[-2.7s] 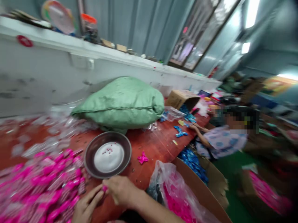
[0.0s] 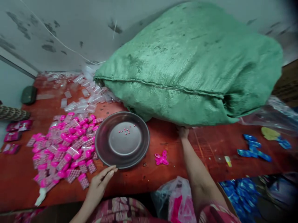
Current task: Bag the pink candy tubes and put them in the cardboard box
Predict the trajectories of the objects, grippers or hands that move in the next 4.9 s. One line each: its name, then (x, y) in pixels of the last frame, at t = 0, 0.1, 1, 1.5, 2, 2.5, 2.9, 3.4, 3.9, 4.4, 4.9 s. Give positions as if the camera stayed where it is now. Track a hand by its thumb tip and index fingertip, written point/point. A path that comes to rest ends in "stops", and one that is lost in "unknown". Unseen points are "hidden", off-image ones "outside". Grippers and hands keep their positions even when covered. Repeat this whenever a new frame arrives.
round metal bowl: (122, 140) (122, 140) (123, 140) (127, 146) (131, 148) (132, 149) (132, 146) (131, 146) (133, 146) (131, 142) (129, 142)
clear candy tube: hidden hidden (159, 139) (119, 149) (127, 143) (130, 132) (129, 128) (132, 145) (124, 132) (124, 126) (133, 144)
left hand: (113, 172)/(116, 167) (111, 172)/(113, 166) (97, 137)/(99, 135) (102, 156)/(101, 155) (107, 166)/(104, 168) (107, 165)/(105, 167) (109, 164)/(108, 165) (108, 164)/(109, 164) (109, 164)/(109, 164) (110, 162)/(112, 161) (107, 160)/(107, 158)
right hand: (178, 124)/(180, 122) (174, 129)/(175, 127) (155, 140)/(161, 134) (118, 147)/(125, 145) (124, 144)/(130, 143) (127, 132)/(134, 131) (126, 128)/(132, 124) (131, 146)/(134, 142) (123, 133)/(127, 131) (119, 126)/(125, 121) (132, 147)/(134, 142)

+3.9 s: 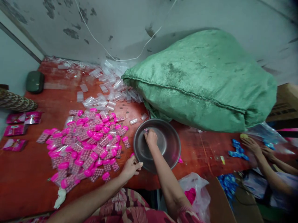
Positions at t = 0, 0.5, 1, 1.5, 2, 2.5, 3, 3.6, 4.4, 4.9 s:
clear candy tube: (146, 132) (148, 126) (155, 144) (151, 137) (142, 128) (141, 129) (152, 140) (143, 154) (149, 159) (140, 171)
left hand: (143, 162)/(140, 162) (143, 160)/(141, 159) (141, 159)/(137, 157) (141, 158)/(137, 157) (141, 158)/(137, 154) (141, 158)/(137, 154) (142, 159)/(137, 156) (142, 159)/(138, 155) (132, 162)/(133, 150) (140, 173)/(141, 161)
right hand: (146, 133)/(148, 131) (145, 126)/(149, 122) (155, 146)/(156, 142) (152, 139)/(152, 136) (142, 130)/(143, 127) (139, 130)/(140, 125) (152, 142)/(150, 137) (145, 156)/(140, 154) (150, 163)/(149, 152) (147, 176)/(148, 163)

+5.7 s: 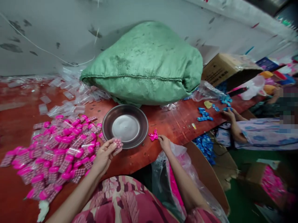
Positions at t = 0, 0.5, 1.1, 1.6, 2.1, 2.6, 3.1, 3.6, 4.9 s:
clear candy tube: (117, 145) (123, 136) (114, 146) (109, 166) (98, 183) (100, 176) (101, 179) (100, 179) hidden
pink tube cap: hidden (154, 131) (127, 180) (114, 162) (100, 182) (101, 174) (102, 177) (101, 177) hidden
left hand: (116, 144)/(117, 139) (112, 131)/(122, 131) (104, 142)/(115, 139) (108, 170)/(113, 162) (98, 188)/(105, 183) (97, 180)/(105, 172) (98, 180)/(104, 173) (99, 181)/(106, 172) unknown
right hand: (158, 136)/(158, 136) (153, 129)/(154, 130) (127, 181)/(129, 184) (118, 165)/(113, 156) (107, 185)/(97, 177) (108, 179)/(102, 170) (106, 174)/(102, 171) (101, 174)/(101, 176) (151, 141)/(151, 139)

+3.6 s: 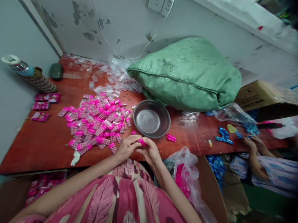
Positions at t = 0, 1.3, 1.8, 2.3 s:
round metal bowl: (151, 119) hidden (162, 122) (189, 130)
right hand: (143, 140)/(142, 141) (169, 139)/(170, 137) (192, 181)/(193, 184) (181, 189)/(182, 187)

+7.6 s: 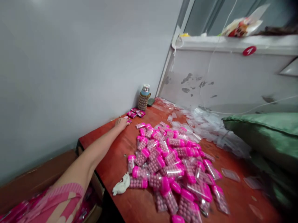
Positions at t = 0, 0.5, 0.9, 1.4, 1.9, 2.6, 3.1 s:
pink foil pouch: (127, 120) (129, 124) (133, 138) outside hidden (117, 159) (121, 176)
pink foil pouch: (129, 122) (130, 125) (135, 139) outside outside outside outside
left hand: (130, 123)/(129, 123) (130, 124)/(128, 123) (130, 139)/(130, 140) outside outside (118, 151)/(121, 149) outside

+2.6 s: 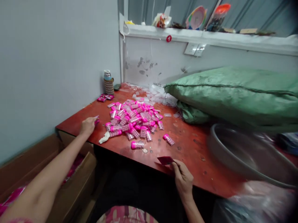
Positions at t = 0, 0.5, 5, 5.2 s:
pink foil pouch: (165, 160) (155, 157) (158, 148) (153, 149)
left hand: (96, 120)/(99, 120) (151, 154)/(157, 157) (146, 145)/(143, 157) (144, 144)/(139, 155)
right hand: (174, 165)/(172, 161) (164, 169)/(158, 161) (163, 143)/(160, 154) (160, 148)/(160, 158)

